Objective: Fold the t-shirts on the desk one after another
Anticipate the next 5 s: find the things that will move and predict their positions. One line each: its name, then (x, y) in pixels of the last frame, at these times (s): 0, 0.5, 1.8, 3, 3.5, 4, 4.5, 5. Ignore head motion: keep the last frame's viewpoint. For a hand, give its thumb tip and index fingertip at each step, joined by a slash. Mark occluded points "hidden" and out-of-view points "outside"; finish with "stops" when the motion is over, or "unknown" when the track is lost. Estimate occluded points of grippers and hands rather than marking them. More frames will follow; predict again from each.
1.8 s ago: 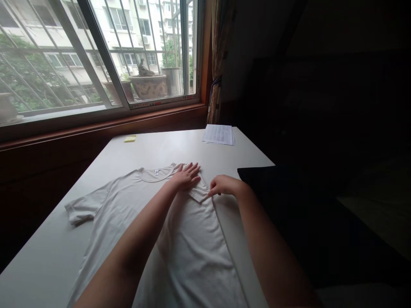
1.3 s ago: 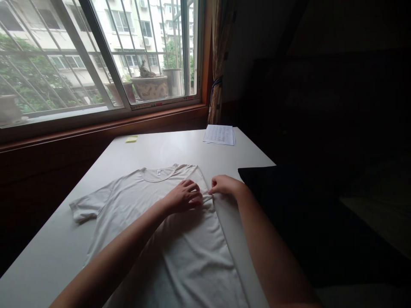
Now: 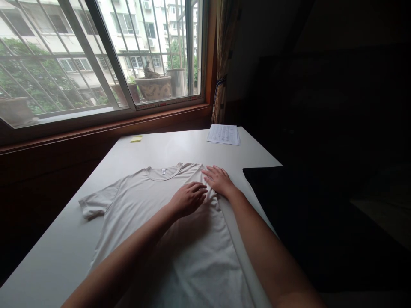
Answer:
white t-shirt: (168, 238) (170, 238) (166, 237) (176, 256) (181, 261) (182, 249) stops
left hand: (204, 197)/(208, 193) (201, 200)/(201, 184) (136, 215)/(140, 198) (151, 237)/(152, 213) (151, 214)/(148, 198) (150, 198)/(148, 185) stops
right hand: (205, 178)/(202, 171) (205, 179)/(203, 171) (184, 190)/(189, 175) (199, 203)/(202, 185) (214, 194)/(218, 181) (209, 187)/(216, 175) (201, 189)/(210, 177) (201, 190)/(212, 177)

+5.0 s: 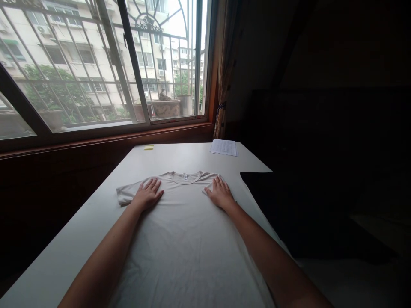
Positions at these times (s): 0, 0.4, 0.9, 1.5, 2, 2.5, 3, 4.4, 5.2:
white t-shirt: (186, 238) (185, 238) (185, 238) (185, 238) (180, 237) (182, 236) (180, 234) (178, 232) (177, 233)
left hand: (163, 191)/(161, 181) (163, 191)/(161, 181) (162, 190)/(160, 181) (162, 191)/(160, 181) (143, 188)/(142, 181) (120, 192)/(117, 190) (122, 189)/(119, 190) (138, 203)/(139, 193) (137, 205)/(139, 204)

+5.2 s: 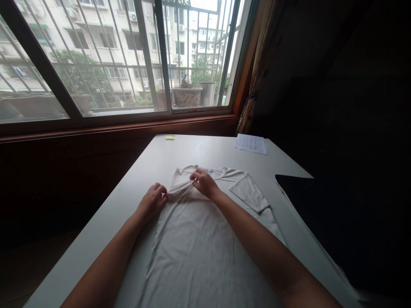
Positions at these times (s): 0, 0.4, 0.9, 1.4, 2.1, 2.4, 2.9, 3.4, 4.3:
right hand: (196, 181)/(191, 182) (194, 188)/(186, 179) (176, 202)/(179, 198) (177, 201)/(177, 201) (177, 171)/(176, 171) (177, 170)/(173, 170) (175, 181)/(176, 180) (176, 206)/(177, 205) (179, 217)/(171, 207)

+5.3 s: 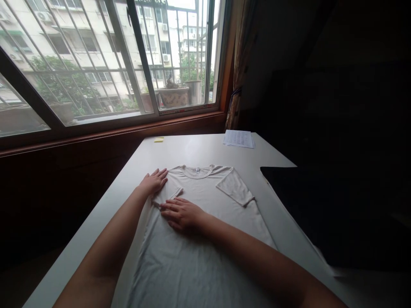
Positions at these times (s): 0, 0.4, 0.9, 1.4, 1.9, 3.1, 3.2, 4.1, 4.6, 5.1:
left hand: (167, 179)/(169, 171) (166, 181)/(170, 173) (167, 183)/(169, 176) (168, 183)/(170, 176) (167, 184)/(169, 176) (148, 204)/(149, 205) (145, 204)/(147, 206) (157, 209)/(164, 206) (163, 206)/(161, 206) (160, 211)/(170, 205)
right hand: (169, 224)/(162, 215) (169, 225)/(161, 216) (162, 218)/(161, 208) (160, 211)/(161, 209) (162, 212)/(162, 209) (161, 185)/(161, 176) (161, 185)/(161, 176) unknown

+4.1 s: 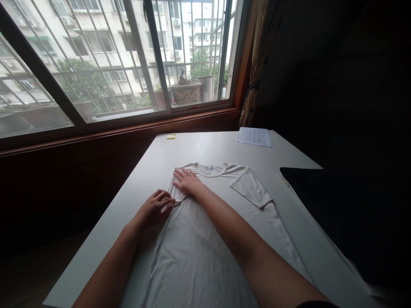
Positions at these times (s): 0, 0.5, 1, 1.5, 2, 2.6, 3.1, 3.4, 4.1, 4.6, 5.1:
left hand: (171, 205)/(177, 203) (176, 202)/(175, 202) (174, 207)/(183, 202) (178, 214)/(185, 197) (178, 216)/(186, 200) (179, 200)/(183, 189) (191, 176)/(187, 168) (189, 176)/(185, 168) (195, 171)/(191, 164) unknown

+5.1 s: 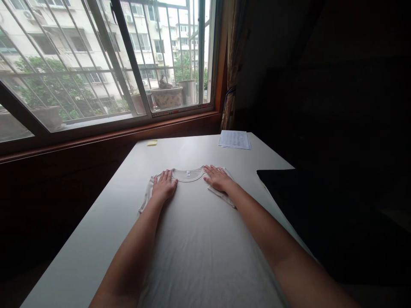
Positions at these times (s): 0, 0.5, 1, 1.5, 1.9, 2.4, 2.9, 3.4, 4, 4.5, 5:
white t-shirt: (195, 232) (193, 229) (193, 227) (193, 227) (194, 227) (195, 233) (181, 230) (181, 229) (178, 224) (181, 227) (186, 233)
right hand: (205, 178)/(203, 168) (203, 176)/(202, 166) (203, 174)/(202, 164) (203, 173)/(203, 163) (209, 173)/(208, 165) (237, 234)/(232, 210) (262, 270)/(257, 243) (263, 241)/(257, 232) (220, 228)/(217, 209) (220, 273)/(210, 238) (249, 285)/(228, 246)

